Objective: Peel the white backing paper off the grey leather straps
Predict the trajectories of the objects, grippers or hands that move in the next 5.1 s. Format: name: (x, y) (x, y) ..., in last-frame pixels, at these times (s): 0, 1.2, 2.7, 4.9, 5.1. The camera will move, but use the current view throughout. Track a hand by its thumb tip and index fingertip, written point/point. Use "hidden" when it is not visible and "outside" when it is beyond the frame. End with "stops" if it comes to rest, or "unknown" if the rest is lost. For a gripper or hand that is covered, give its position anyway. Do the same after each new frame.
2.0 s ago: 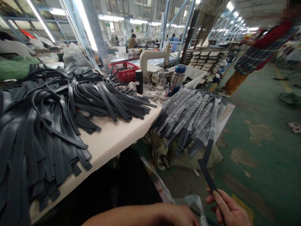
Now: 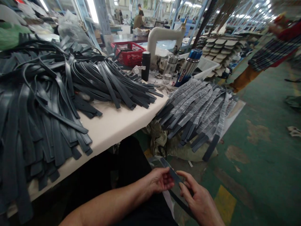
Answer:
dark grey leather strap: (175, 176) (176, 173) (178, 175) (183, 201) (188, 199)
translucent white film strip: (156, 161) (155, 152) (159, 155) (179, 186) (187, 206)
left hand: (168, 168)/(172, 171) (165, 161)/(167, 163) (163, 157)/(164, 160) (162, 153)/(167, 158) (165, 159)/(172, 180)
right hand: (182, 185)/(178, 175) (181, 176)/(179, 163) (183, 180)/(182, 165) (190, 196)/(187, 204) (187, 177)/(182, 174)

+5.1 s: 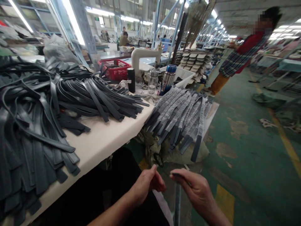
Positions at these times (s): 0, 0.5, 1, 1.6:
dark grey leather strap: (177, 201) (165, 197) (161, 197) (167, 179)
translucent white film strip: (177, 208) (156, 182) (155, 179) (169, 188)
left hand: (155, 165)/(163, 186) (150, 161)/(152, 162) (157, 162)/(160, 165) (165, 172)/(170, 169)

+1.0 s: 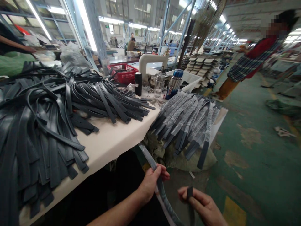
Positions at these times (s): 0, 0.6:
dark grey leather strap: (166, 202) (172, 184)
translucent white film strip: (159, 183) (174, 193)
left hand: (162, 166)/(164, 170) (170, 177)/(175, 174)
right hand: (186, 190)/(179, 189) (168, 150)/(163, 150)

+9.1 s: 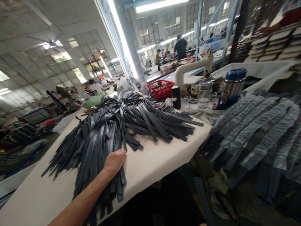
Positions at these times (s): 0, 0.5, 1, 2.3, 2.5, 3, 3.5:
dark grey leather strap: hidden hidden (137, 176) (154, 146) (168, 150) outside hidden
translucent white film strip: (124, 143) (140, 183) (135, 205) (154, 194) (168, 207) outside outside
left hand: (126, 153)/(125, 156) (150, 225)/outside outside outside outside outside (207, 202)/(212, 211)

